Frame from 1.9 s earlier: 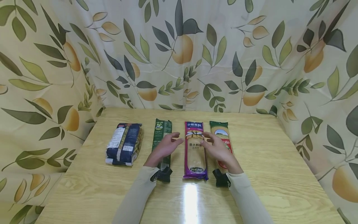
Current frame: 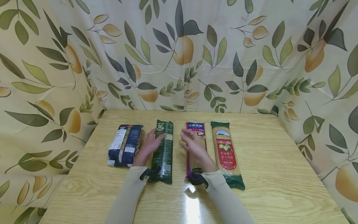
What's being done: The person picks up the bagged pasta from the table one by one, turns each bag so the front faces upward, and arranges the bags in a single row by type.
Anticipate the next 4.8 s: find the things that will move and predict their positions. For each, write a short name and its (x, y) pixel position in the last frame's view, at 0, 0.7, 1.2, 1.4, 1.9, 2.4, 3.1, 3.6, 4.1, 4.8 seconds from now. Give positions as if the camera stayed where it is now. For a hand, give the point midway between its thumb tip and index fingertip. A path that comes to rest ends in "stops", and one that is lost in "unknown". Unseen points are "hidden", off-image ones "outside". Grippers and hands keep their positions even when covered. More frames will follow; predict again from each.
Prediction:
green Olivoilà spaghetti bag: (163, 151) (163, 151) (163, 151) (163, 151) (164, 150) (167, 151) (168, 152) (170, 153) (170, 152) (173, 151)
left hand: (166, 130) (170, 133) (167, 133) (167, 133) (169, 133) (171, 134) (174, 135) (175, 137) (174, 139) (178, 139)
right hand: (188, 131) (182, 139) (179, 141) (180, 141) (182, 140) (184, 139) (181, 141) (182, 140) (183, 139) (184, 138)

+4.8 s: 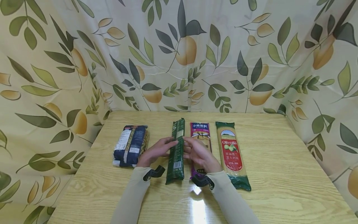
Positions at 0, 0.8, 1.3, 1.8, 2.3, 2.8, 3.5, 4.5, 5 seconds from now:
green Olivoilà spaghetti bag: (177, 151) (176, 150) (173, 150) (171, 149) (168, 150) stops
right hand: (188, 138) (186, 137) (184, 137) (182, 139) (180, 140) stops

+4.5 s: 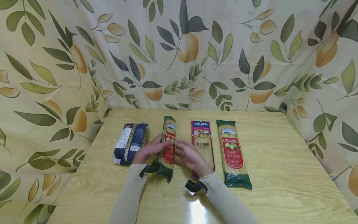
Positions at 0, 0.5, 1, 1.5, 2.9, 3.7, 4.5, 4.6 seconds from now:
green Olivoilà spaghetti bag: (167, 148) (168, 149) (169, 149) (171, 150) (173, 149) stops

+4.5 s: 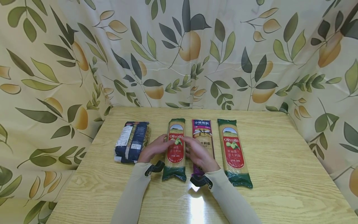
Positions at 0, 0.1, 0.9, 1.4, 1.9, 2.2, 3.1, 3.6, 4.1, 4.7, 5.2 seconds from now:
left hand: (180, 137) (180, 138) (177, 136) (174, 133) (156, 129) (148, 127) (123, 129) (124, 136) (127, 140) (128, 142) (129, 143)
right hand: (187, 138) (188, 137) (192, 134) (191, 132) (186, 129) (179, 126) (162, 132) (160, 138) (157, 142) (158, 143) (155, 144)

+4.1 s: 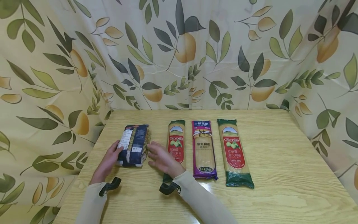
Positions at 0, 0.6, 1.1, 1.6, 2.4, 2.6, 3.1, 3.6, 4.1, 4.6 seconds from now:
dark blue Agnesi fusilli bag: (133, 146) (134, 147) (135, 149) (136, 150) (138, 150) (138, 150) (139, 151) (139, 151) stops
left hand: (127, 143) (128, 145) (129, 146) (129, 147) (131, 147) (131, 146) (133, 148) (134, 150) (137, 151) (138, 151)

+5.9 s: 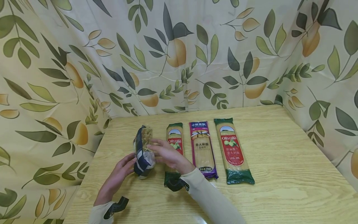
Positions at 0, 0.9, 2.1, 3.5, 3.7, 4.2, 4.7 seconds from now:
dark blue Agnesi fusilli bag: (144, 151) (140, 153) (135, 153) (127, 156) (126, 156) (124, 157) (123, 158)
left hand: (142, 155) (139, 156) (134, 157) (124, 155) (124, 156) (123, 156) (122, 158)
right hand: (155, 142) (149, 146) (145, 151) (141, 156) (142, 156) (145, 158) (145, 159)

